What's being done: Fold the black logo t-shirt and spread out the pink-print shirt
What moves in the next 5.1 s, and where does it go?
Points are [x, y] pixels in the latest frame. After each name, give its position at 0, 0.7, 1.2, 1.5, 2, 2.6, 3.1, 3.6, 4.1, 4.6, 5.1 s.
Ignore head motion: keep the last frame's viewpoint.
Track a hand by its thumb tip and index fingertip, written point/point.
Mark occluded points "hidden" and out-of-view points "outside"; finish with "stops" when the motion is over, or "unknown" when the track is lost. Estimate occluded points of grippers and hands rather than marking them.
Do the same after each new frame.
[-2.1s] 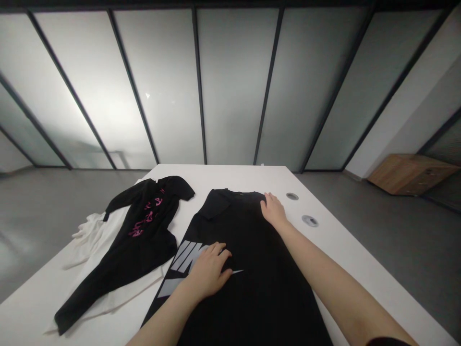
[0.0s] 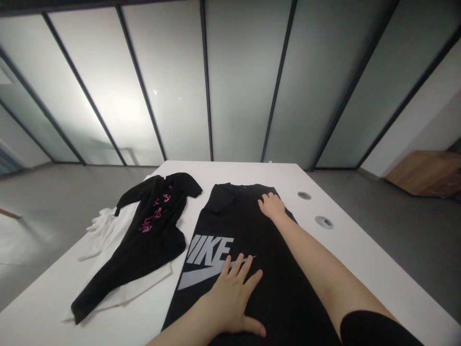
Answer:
black Nike logo t-shirt: [243, 248] [244, 248] [241, 241] [239, 238] [243, 242] [244, 224] [241, 208] [239, 201] [235, 199] [241, 214] [243, 214]
right hand: [259, 200]/[263, 199] [254, 205]/[261, 199] [249, 198]/[255, 192] [248, 196]/[248, 196] [241, 246]/[242, 229] [256, 253]/[260, 235] [248, 218]/[253, 207] [244, 203]/[252, 197] [245, 205]/[248, 200] [263, 241]/[265, 230] [265, 249]/[270, 234]

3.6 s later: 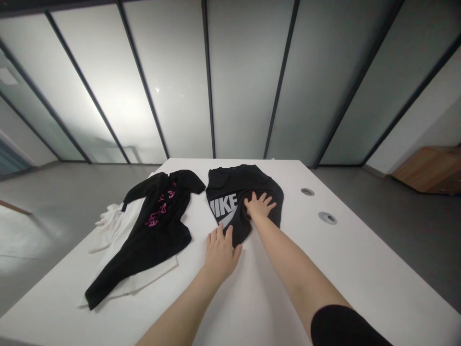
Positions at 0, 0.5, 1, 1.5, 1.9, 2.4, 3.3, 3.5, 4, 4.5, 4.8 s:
black Nike logo t-shirt: [242, 197] [238, 195] [245, 209] [246, 209] [246, 213] [244, 214] [246, 224] [246, 225] [245, 233] [247, 245] [245, 247]
left hand: [237, 245]/[230, 227] [209, 225]/[202, 220] [227, 234]/[223, 232] [221, 232]/[214, 219] [221, 235]/[213, 226] [215, 230]/[207, 219] [220, 232]/[215, 226] [227, 238]/[223, 227] [224, 240]/[219, 234] [249, 246]/[242, 241] [285, 213]/[280, 205]
right hand: [247, 199]/[255, 193] [248, 201]/[251, 196] [266, 236]/[268, 225] [268, 244]/[273, 229] [269, 253]/[272, 232] [267, 254]/[266, 233] [274, 243]/[272, 236] [282, 234]/[282, 228] [292, 240]/[296, 228] [296, 245]/[296, 248] [291, 244]/[287, 239]

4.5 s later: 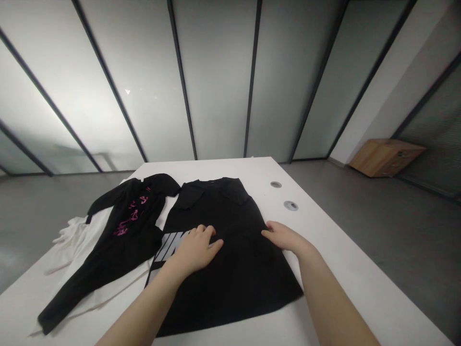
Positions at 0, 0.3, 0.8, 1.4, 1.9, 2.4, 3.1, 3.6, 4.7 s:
black Nike logo t-shirt: [220, 240] [218, 242] [215, 240] [207, 242] [207, 238] [205, 227] [206, 225] [200, 220] [214, 240]
left hand: [220, 241]/[215, 237] [253, 206]/[250, 199] [249, 202]/[248, 197] [223, 195]/[221, 199] [226, 203]/[224, 198] [230, 203]/[225, 194] [230, 199]/[228, 196] [228, 203]/[226, 196] [256, 250]/[254, 229]
right hand: [264, 233]/[264, 236] [259, 233]/[257, 229] [252, 241]/[245, 231] [239, 277]/[227, 264] [229, 261]/[221, 264] [230, 283]/[219, 272] [221, 258]/[214, 263] [216, 261]/[215, 239] [245, 219]/[240, 228]

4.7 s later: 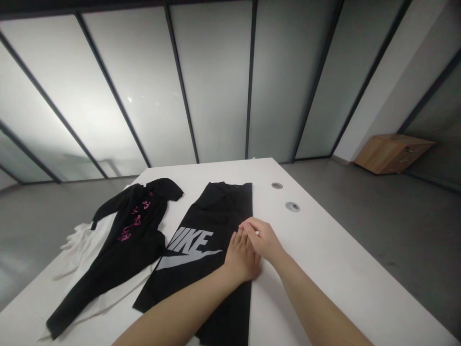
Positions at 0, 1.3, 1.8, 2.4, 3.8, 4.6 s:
black Nike logo t-shirt: [215, 243] [214, 250] [217, 246] [219, 243] [214, 217] [214, 210]
left hand: [258, 253]/[255, 232] [264, 280]/[255, 252] [259, 307]/[252, 268] [256, 305]/[251, 283] [241, 276]/[244, 271] [227, 262]/[230, 248]
right hand: [244, 222]/[240, 231] [248, 199]/[252, 192] [248, 198]/[253, 189] [249, 196]/[250, 194] [226, 205]/[227, 195] [228, 200]/[226, 192]

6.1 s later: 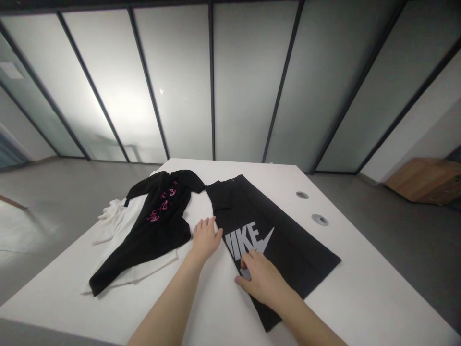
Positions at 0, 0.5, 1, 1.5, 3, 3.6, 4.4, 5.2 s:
black Nike logo t-shirt: [258, 235] [257, 243] [257, 252] [258, 256] [247, 243] [247, 240] [244, 221] [242, 215]
left hand: [219, 229]/[214, 218] [210, 211]/[210, 210] [208, 212]/[208, 211] [210, 222]/[211, 215] [232, 210]/[235, 205] [237, 207]/[234, 199] [243, 206]/[236, 196] [239, 198]/[239, 191]
right hand: [239, 276]/[243, 270] [239, 285]/[227, 288] [238, 321]/[234, 318] [244, 314]/[228, 322] [274, 287]/[264, 281] [265, 261]/[270, 265] [229, 283]/[227, 255] [240, 270]/[229, 262]

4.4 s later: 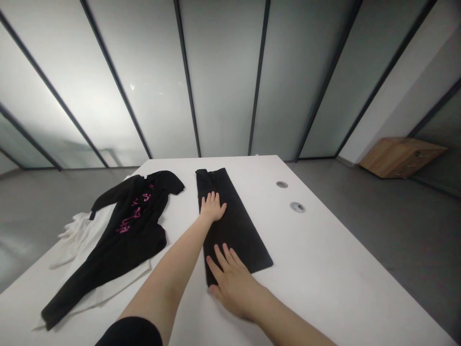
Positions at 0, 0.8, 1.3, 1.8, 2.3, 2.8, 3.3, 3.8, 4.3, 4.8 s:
black Nike logo t-shirt: [225, 219] [222, 214] [220, 211] [221, 194] [221, 190] [219, 212] [220, 217] [219, 217] [219, 218] [222, 231]
left hand: [225, 203]/[218, 194] [220, 196]/[220, 189] [226, 242]/[223, 229] [224, 223]/[220, 209] [218, 216]/[215, 206] [215, 221]/[211, 217] [216, 226]/[212, 215] [205, 245]/[204, 230] [207, 242]/[207, 224] [213, 254]/[211, 233]
right hand: [208, 289]/[207, 258] [217, 275]/[207, 267] [233, 256]/[231, 250] [230, 249]/[227, 233] [230, 250]/[226, 235] [222, 261]/[216, 256] [228, 267]/[219, 248] [231, 267]/[220, 248] [231, 272]/[219, 252] [215, 279]/[207, 280]

